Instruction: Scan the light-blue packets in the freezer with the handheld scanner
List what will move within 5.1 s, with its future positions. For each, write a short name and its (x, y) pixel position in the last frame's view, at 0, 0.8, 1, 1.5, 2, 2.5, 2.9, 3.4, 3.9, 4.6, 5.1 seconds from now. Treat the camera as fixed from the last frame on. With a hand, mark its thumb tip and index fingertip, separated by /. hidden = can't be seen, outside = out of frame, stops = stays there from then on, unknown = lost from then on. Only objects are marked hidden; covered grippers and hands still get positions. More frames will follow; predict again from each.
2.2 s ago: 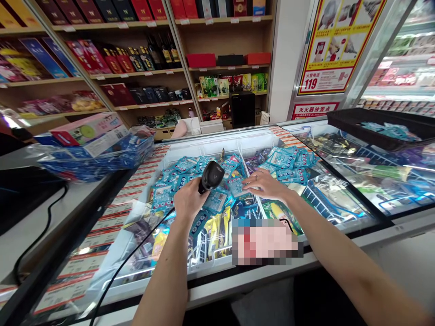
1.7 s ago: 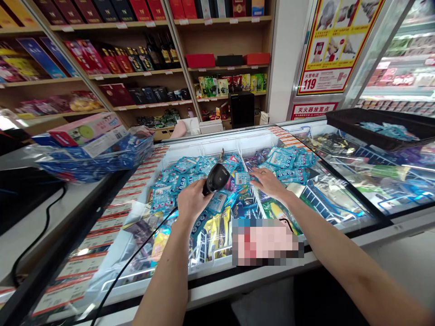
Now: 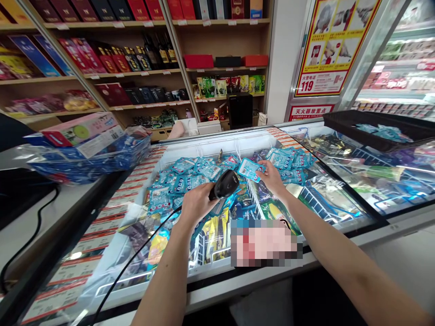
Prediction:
black handheld barcode scanner: (224, 185) (210, 178) (211, 178) (207, 175) (203, 176) (209, 177) (214, 180) (217, 182) (224, 186) (227, 187) (223, 185)
light-blue packet: (249, 169) (296, 158) (292, 157) hidden hidden hidden hidden hidden hidden hidden hidden
light-blue packet: hidden hidden hidden hidden (228, 167) (231, 175) (238, 178) (246, 178) (248, 173) (247, 174) (257, 169)
left hand: (218, 196)/(216, 189) (206, 190)/(203, 182) (207, 189)/(204, 181) (203, 188)/(199, 180) (201, 188)/(196, 181) (205, 190)/(202, 182) (210, 193)/(208, 185) (212, 194)/(210, 185) (218, 198)/(217, 189) (220, 198)/(219, 189) (217, 196)/(215, 188)
right hand: (258, 172)/(258, 164) (291, 161)/(292, 154) (282, 162)/(284, 159) (274, 164)/(274, 158) (246, 183)/(240, 175) (239, 184)/(237, 181) (245, 179)/(244, 169) (249, 184)/(252, 173) (256, 175)/(255, 168) (255, 176)/(255, 169) (261, 171)/(260, 163)

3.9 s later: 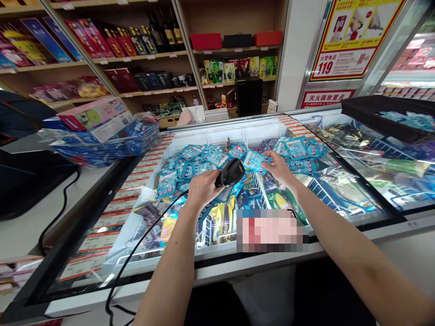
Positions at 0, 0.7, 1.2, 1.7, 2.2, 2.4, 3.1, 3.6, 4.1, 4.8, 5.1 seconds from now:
black handheld barcode scanner: (230, 173) (232, 174) (229, 172) (220, 167) (212, 164) (207, 161) (212, 164) (222, 169) (228, 171) (233, 175) (230, 172)
light-blue packet: (255, 161) (254, 162) (265, 157) (267, 155) (267, 158) (267, 158) (267, 158) (267, 158) hidden hidden hidden
light-blue packet: hidden hidden hidden hidden hidden (230, 173) (242, 173) (247, 176) (258, 160) (257, 160) (263, 158)
left hand: (224, 184)/(223, 176) (226, 185)/(225, 176) (223, 183)/(221, 175) (215, 179)/(211, 171) (210, 177)/(205, 168) (206, 175)/(200, 168) (209, 177)/(204, 169) (216, 182)/(214, 173) (222, 184)/(220, 177) (226, 187)/(224, 180) (223, 184)/(222, 177)
right hand: (263, 163)/(263, 156) (262, 164)/(262, 157) (268, 159)/(268, 151) (264, 163)/(263, 161) (245, 186)/(234, 182) (240, 194)/(228, 191) (249, 174)/(245, 165) (251, 182)/(246, 166) (261, 161)/(261, 155) (262, 160)/(261, 154) (266, 158)/(266, 151)

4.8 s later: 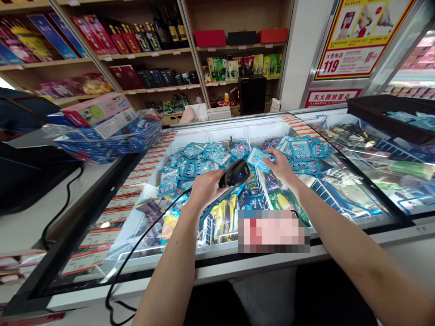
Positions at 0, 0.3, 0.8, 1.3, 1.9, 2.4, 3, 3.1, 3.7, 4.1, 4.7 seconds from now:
black handheld barcode scanner: (235, 174) (232, 171) (223, 164) (198, 165) (196, 165) (201, 167) (211, 169) (216, 170) (226, 170) (226, 172) (214, 167)
light-blue packet: (260, 159) (266, 157) (269, 157) (268, 155) (268, 155) (268, 155) hidden hidden hidden hidden hidden
light-blue packet: hidden hidden hidden hidden (219, 158) (233, 162) (252, 158) (253, 155) (250, 156) (249, 157) (257, 158)
left hand: (227, 185)/(226, 179) (225, 183)/(224, 175) (218, 176)/(214, 168) (194, 178)/(189, 170) (191, 179)/(187, 171) (195, 180)/(191, 173) (204, 182)/(202, 174) (209, 182)/(207, 173) (219, 181)/(218, 175) (219, 182)/(219, 176) (208, 180)/(206, 172)
right hand: (265, 159)/(264, 153) (269, 157)/(269, 150) (269, 164)/(268, 158) (263, 163)/(261, 156) (232, 170)/(225, 160) (234, 164)/(234, 154) (260, 160)/(266, 162) (260, 159)/(266, 161) (259, 159)/(263, 162) (258, 160)/(264, 162) (266, 159)/(267, 156)

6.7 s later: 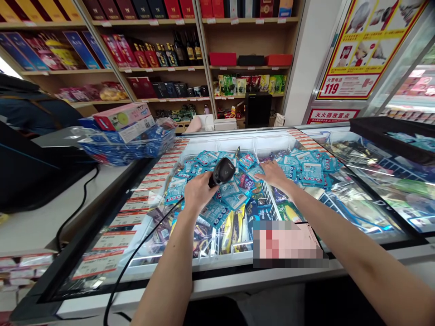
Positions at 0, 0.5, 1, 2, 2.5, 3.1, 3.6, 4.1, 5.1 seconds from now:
black handheld barcode scanner: (222, 172) (230, 175) (239, 180) (238, 179) (230, 175) (218, 169) (217, 170) (218, 171) (235, 176)
light-blue packet: (256, 172) (270, 164) (267, 165) (269, 164) (271, 168) (277, 165) (277, 165) (277, 165) hidden
light-blue packet: hidden hidden hidden hidden hidden hidden (249, 195) (260, 192) (265, 168)
left hand: (217, 185)/(214, 178) (223, 187)/(221, 178) (232, 190)/(231, 181) (230, 189)/(230, 181) (224, 186)/(222, 178) (216, 181)/(209, 175) (215, 182)/(208, 176) (216, 183)/(210, 176) (229, 188)/(229, 180)
right hand: (255, 175)/(261, 168) (278, 164)/(277, 167) (276, 166)/(276, 169) (280, 167)/(283, 157) (270, 178)/(268, 171) (260, 187)/(251, 179) (258, 199)/(251, 198) (260, 201)/(255, 181) (269, 173)/(270, 168)

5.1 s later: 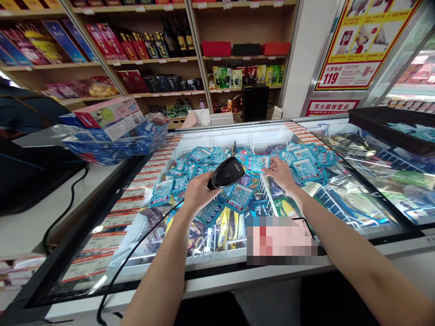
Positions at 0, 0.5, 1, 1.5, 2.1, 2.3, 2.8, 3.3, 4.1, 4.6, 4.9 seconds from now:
black handheld barcode scanner: (226, 173) (231, 176) (226, 174) (221, 170) (220, 171) (220, 171) (221, 172) (221, 172) (229, 177) (232, 180) (232, 181)
light-blue packet: (258, 164) (259, 164) (260, 162) (276, 157) (276, 158) (276, 158) (276, 158) (276, 158) hidden hidden hidden
light-blue packet: (239, 198) (239, 198) (239, 198) (239, 198) (239, 198) (239, 198) (240, 194) (243, 199) (256, 168) stops
left hand: (220, 186)/(220, 178) (224, 189)/(224, 181) (221, 187)/(220, 178) (214, 184)/(212, 173) (213, 184)/(212, 174) (214, 184)/(212, 174) (215, 185)/(213, 174) (215, 185)/(213, 175) (223, 188)/(221, 181) (223, 191)/(224, 181) (223, 191)/(225, 182)
right hand: (263, 169)/(264, 164) (263, 169)/(267, 168) (265, 167)/(271, 155) (277, 163)/(278, 157) (259, 178)/(255, 172) (254, 192)/(246, 187) (251, 200)/(249, 186) (253, 198)/(247, 184) (265, 169)/(266, 163) stops

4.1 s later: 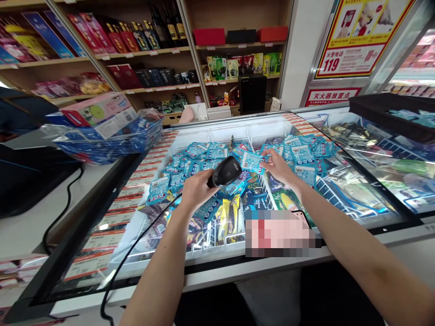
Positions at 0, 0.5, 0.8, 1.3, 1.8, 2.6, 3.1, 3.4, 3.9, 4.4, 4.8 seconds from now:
black handheld barcode scanner: (225, 172) (228, 175) (228, 176) (229, 176) (223, 174) (201, 184) (193, 191) (193, 191) (195, 191) (203, 190) (223, 179)
light-blue packet: hidden hidden hidden hidden hidden (231, 190) (221, 192) (221, 193) (228, 195) (247, 174) (252, 163)
left hand: (219, 184)/(217, 177) (219, 187)/(220, 177) (219, 187)/(220, 177) (219, 188)/(221, 179) (215, 186)/(216, 176) (193, 200)/(190, 186) (182, 206)/(182, 194) (181, 207)/(181, 194) (183, 206)/(184, 194) (191, 204)/(193, 191) (215, 191)/(214, 182)
right hand: (261, 163)/(262, 156) (262, 162)/(262, 156) (262, 162)/(262, 156) (262, 162)/(263, 156) (268, 161)/(268, 154) (240, 189)/(236, 188) (213, 203)/(226, 188) (213, 208)/(225, 185) (236, 190)/(238, 179) (248, 180)/(249, 164) (258, 165)/(261, 157)

